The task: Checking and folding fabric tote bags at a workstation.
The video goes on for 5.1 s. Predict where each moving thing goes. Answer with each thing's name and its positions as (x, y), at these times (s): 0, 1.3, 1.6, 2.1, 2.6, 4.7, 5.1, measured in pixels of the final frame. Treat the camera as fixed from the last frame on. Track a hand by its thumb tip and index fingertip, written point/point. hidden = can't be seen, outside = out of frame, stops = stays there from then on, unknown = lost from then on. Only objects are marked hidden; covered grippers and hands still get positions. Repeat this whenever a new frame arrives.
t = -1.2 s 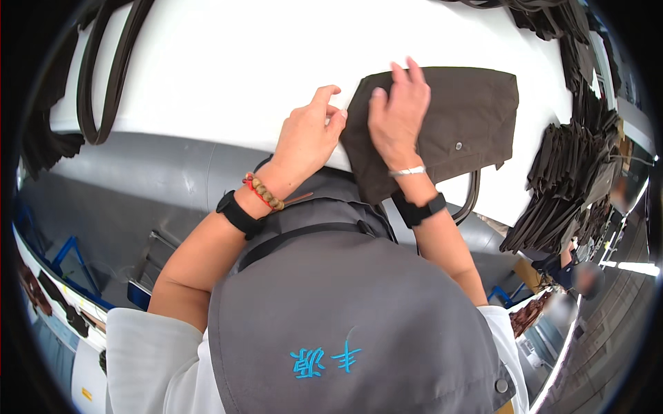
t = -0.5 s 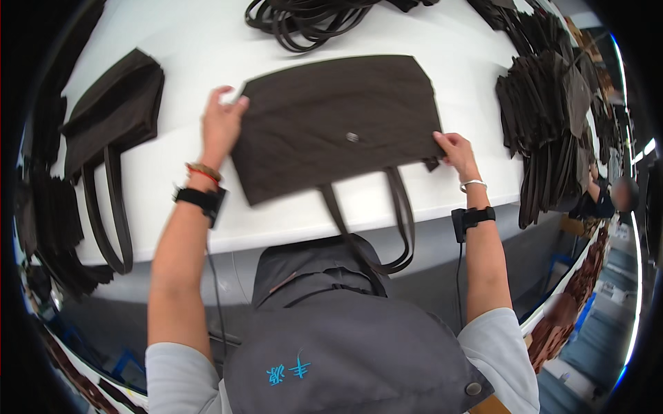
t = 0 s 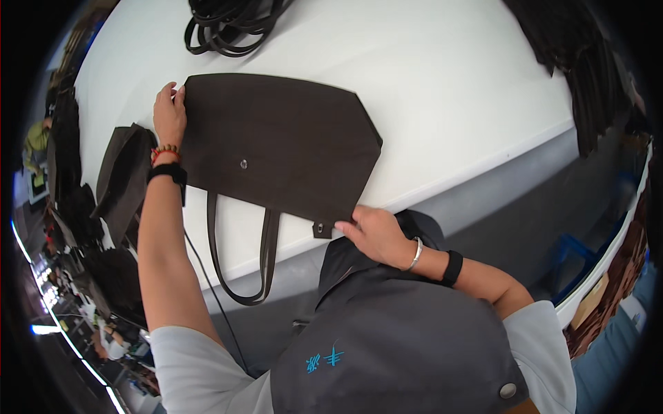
dark brown fabric tote bag: (275, 145) (280, 145) (284, 143) (281, 147) (286, 144) hidden (376, 114)
left hand: (181, 85)/(173, 81) (348, 114)/(327, 112) (344, 107)/(326, 115) (342, 103)/(328, 112) (330, 96)/(317, 111) unknown
right hand: (342, 218)/(354, 218) (362, 153)/(373, 160) (370, 141)/(378, 145) (359, 112)/(359, 117) (360, 124)/(369, 130) unknown

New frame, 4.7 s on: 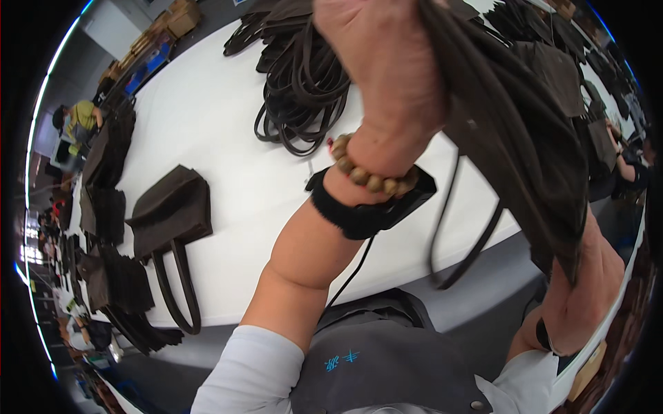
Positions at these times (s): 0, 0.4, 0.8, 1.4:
dark brown fabric tote bag: (518, 129) (371, 212) (363, 227) (355, 228)
left hand: outside (289, 185)/(293, 188) (334, 260)/(320, 252) (334, 259)/(321, 252)
right hand: (553, 238)/(564, 183) (369, 292)/(366, 271) (331, 220)/(330, 216) (329, 208)/(336, 208)

